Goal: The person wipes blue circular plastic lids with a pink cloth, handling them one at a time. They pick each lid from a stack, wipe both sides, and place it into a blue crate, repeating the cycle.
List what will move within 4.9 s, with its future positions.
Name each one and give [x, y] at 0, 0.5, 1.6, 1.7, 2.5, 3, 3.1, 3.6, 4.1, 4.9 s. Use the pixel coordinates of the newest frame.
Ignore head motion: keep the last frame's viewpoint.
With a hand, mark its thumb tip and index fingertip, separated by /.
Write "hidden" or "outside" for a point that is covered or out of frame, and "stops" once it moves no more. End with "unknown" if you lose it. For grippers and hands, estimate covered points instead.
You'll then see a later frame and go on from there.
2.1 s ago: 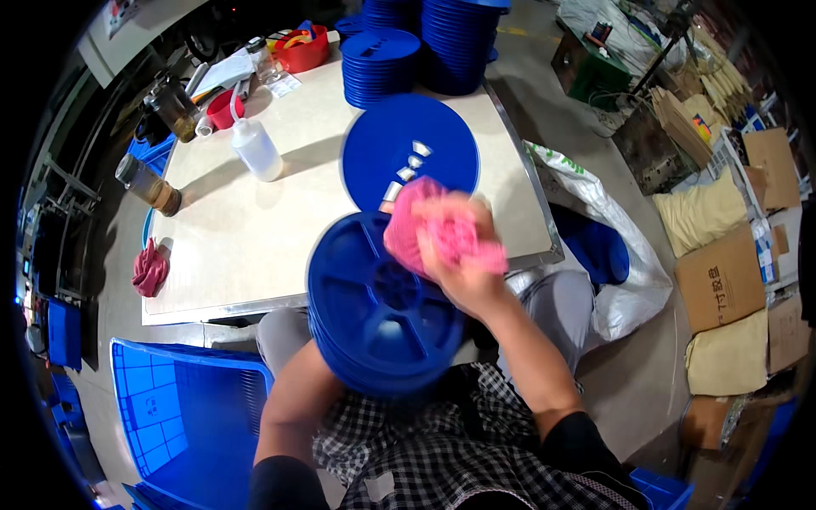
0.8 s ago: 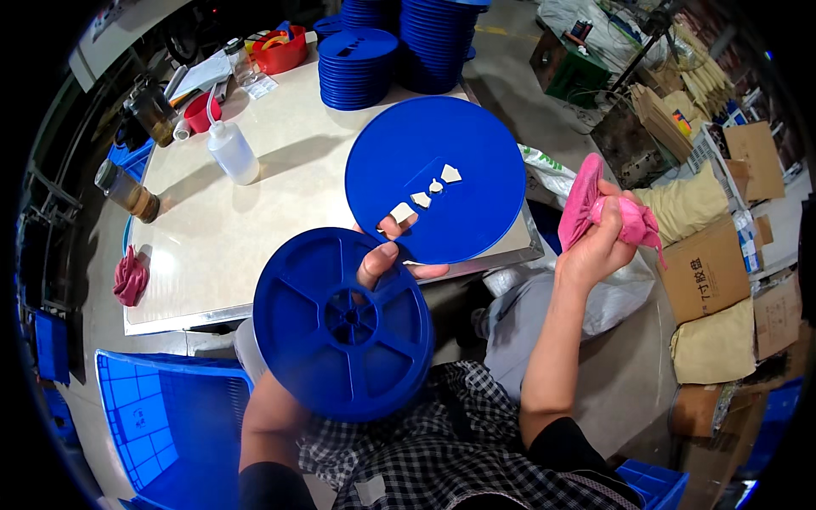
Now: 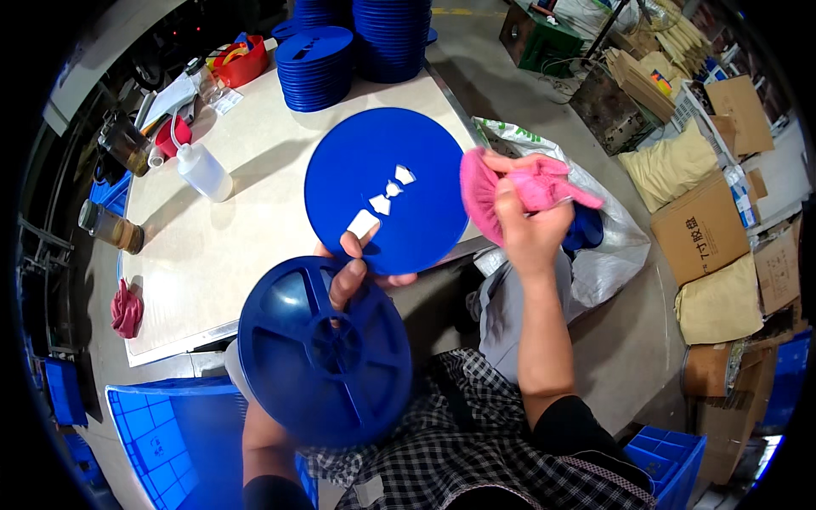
pink cloth wiping pad: [507, 191] [484, 244] [554, 204] [555, 204] [482, 185] [445, 168] [450, 166] [462, 151] [459, 155] [480, 158]
stack of ribbed blue lids: [325, 351] [328, 333] [271, 475] [272, 473] hidden hidden hidden hidden hidden hidden
bunch of round blue lids: [315, 61] [315, 61] [315, 61] [315, 61] [315, 61] [315, 61] [315, 61] [300, 62] [282, 88] [374, 220]
left hand: [364, 260]/[357, 247] [363, 255]/[374, 249] [258, 469]/[263, 477] [260, 465]/[266, 473] [209, 449]/[212, 445] [265, 96]/[252, 106] [276, 69]/[252, 88] [275, 80]/[270, 94] [266, 114]/[276, 114] [345, 239]/[350, 238]
right hand: [502, 181]/[510, 165] [497, 227]/[471, 206] [573, 188]/[556, 177] [571, 188]/[554, 177] [505, 149]/[490, 146] [457, 141]/[451, 146] [457, 137]/[452, 142] [468, 128]/[463, 130] [464, 130]/[457, 133] [487, 130]/[482, 120]

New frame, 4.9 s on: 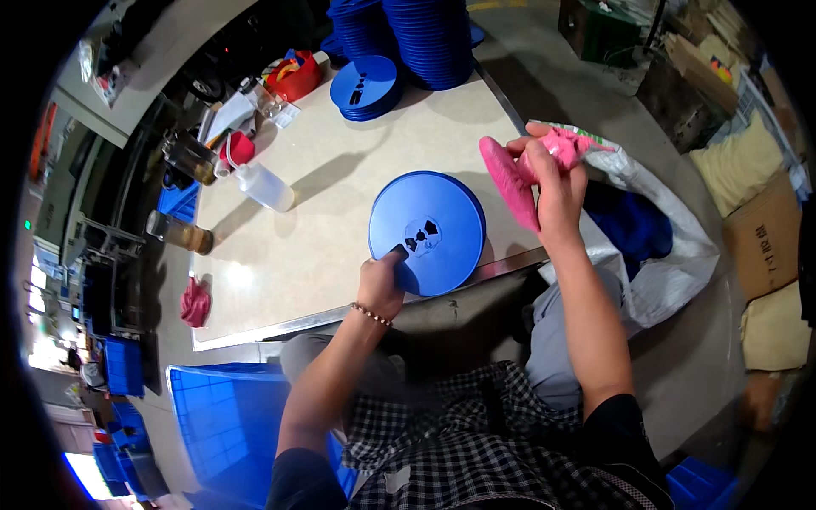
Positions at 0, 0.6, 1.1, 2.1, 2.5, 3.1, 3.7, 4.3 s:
pink cloth wiping pad: [523, 176] [469, 192] [402, 237] [461, 223] [457, 218] [477, 179] [492, 254] [517, 226]
bunch of round blue lids: [427, 233] [423, 230] [425, 219] [401, 224] [403, 221] [421, 222] [406, 227] [417, 244]
round blue plastic lid: [425, 233] [430, 231] [435, 222] [407, 223] [408, 219] [427, 222] [413, 226] [454, 172]
left hand: [401, 250]/[407, 248] [420, 258]/[424, 243] [433, 267]/[429, 243] [403, 252]/[413, 237] [403, 250]/[411, 234] [415, 257]/[420, 240] [399, 253]/[399, 239] [406, 259]/[409, 249]
right hand: [527, 146]/[525, 133] [462, 184]/[473, 163] [400, 239]/[394, 226] [450, 247]/[448, 234] [447, 238]/[446, 226] [473, 175]/[478, 156] [474, 233]/[469, 219] [519, 183]/[522, 184]

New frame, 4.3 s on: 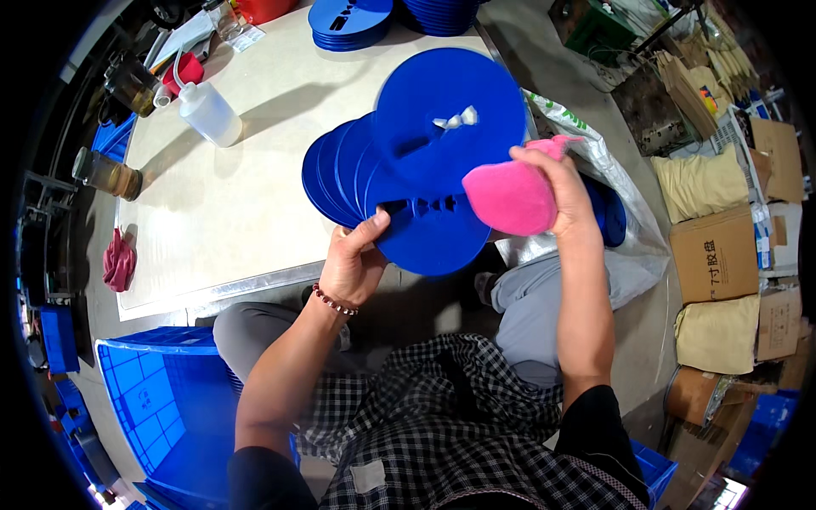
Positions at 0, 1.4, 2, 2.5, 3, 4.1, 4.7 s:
pink cloth wiping pad: [513, 194] [495, 102] [453, 187] [543, 194] [518, 206] [380, 309] [349, 240]
bunch of round blue lids: [398, 198] [398, 150] [377, 145] [380, 138] [386, 141] [388, 146] [376, 141]
stack of ribbed blue lids: hidden hidden hidden hidden hidden [360, 243] [334, 293]
left hand: [381, 215]/[383, 203] [396, 211]/[382, 178] [365, 200]/[363, 191] [360, 194]/[360, 180] [370, 193]/[367, 186] [382, 180]/[395, 177] [363, 189]/[382, 177]
right hand: [525, 149]/[525, 150] [467, 117]/[477, 96] [457, 194]/[460, 183] [561, 149]/[520, 117] [509, 196]/[497, 133] [380, 346]/[369, 320] [339, 286]/[334, 267]

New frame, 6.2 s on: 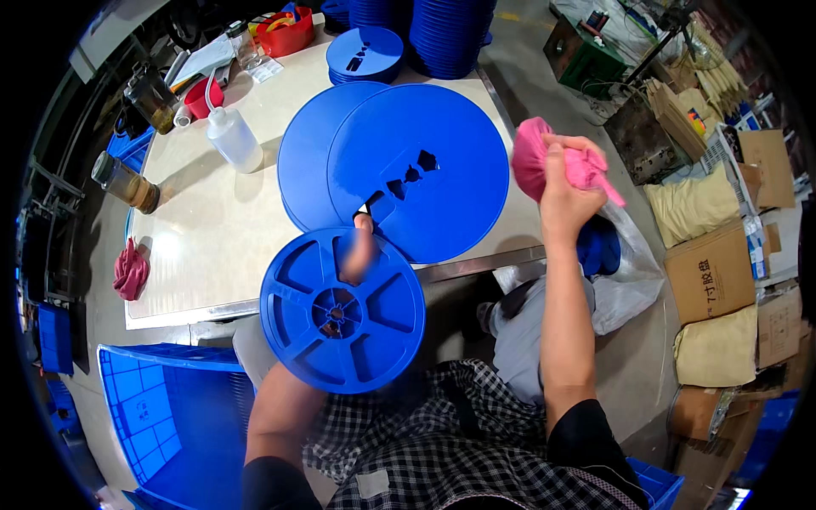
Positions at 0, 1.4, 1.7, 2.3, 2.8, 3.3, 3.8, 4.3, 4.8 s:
pink cloth wiping pad: [551, 162] [461, 222] [415, 244] [553, 222] [541, 234] [381, 349] [387, 267] [486, 164] [448, 183]
bunch of round blue lids: [398, 171] [400, 186] [454, 217] [433, 213] [429, 197] [441, 196] [454, 201] [425, 207] [444, 230]
stack of ribbed blue lids: [342, 310] [368, 324] [404, 355] [358, 328] [346, 297] [400, 291] [386, 314] [362, 319] [373, 345]
left hand: [376, 207]/[386, 204] [407, 268]/[420, 268] [451, 299]/[442, 290] [417, 275]/[411, 275] [375, 259]/[393, 246] [425, 240]/[428, 231] [413, 223]/[421, 222] [417, 266]/[423, 270] [431, 277]/[438, 283]
right hand: [551, 151]/[556, 144] [427, 238]/[432, 230] [382, 260]/[387, 254] [539, 194]/[539, 173] [511, 214]/[521, 204] [356, 401]/[344, 380] [371, 286]/[365, 276] [468, 152]/[481, 143] [430, 180]/[437, 170]

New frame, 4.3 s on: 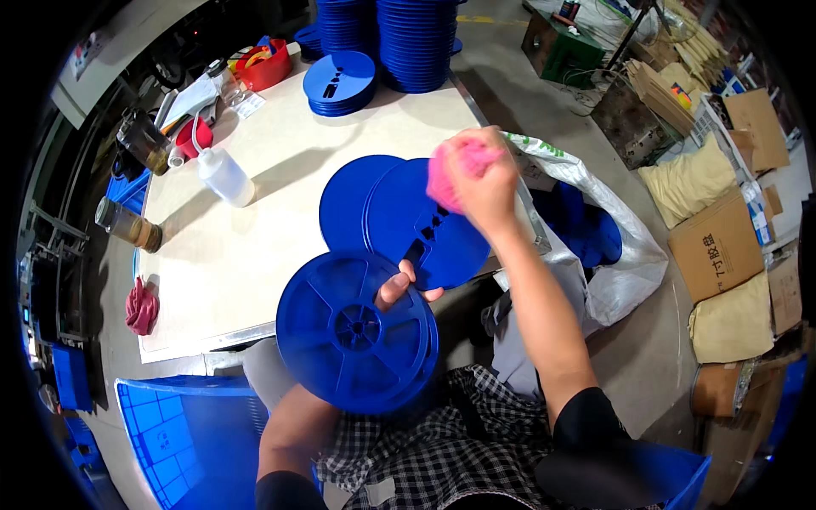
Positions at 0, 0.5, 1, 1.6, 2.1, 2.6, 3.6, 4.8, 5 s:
pink cloth wiping pad: [459, 172] [421, 195] [460, 211] [503, 219] [490, 232] [487, 239] [411, 250] [536, 168] [540, 169]
bunch of round blue lids: [405, 221] [427, 240] [380, 210] [368, 201] [370, 196] [372, 196] [385, 198] [352, 199] [361, 195]
stack of ribbed blue lids: [357, 331] [370, 355] [323, 326] [302, 320] [317, 318] [327, 312] [374, 321] [301, 323] [301, 320]
left hand: [403, 277]/[411, 281] [419, 286]/[426, 292] [359, 261]/[368, 267] [339, 258]/[353, 271] [337, 273]/[355, 256] [328, 266]/[353, 244] [401, 236]/[400, 236] [367, 249]/[367, 249] [365, 254]/[368, 255]
right hand: [441, 163]/[450, 153] [405, 195]/[408, 185] [432, 231]/[431, 219] [481, 190]/[473, 174] [464, 211]/[463, 195] [463, 218]/[464, 202] [378, 256]/[381, 249] [539, 158]/[555, 131] [539, 162]/[566, 124]

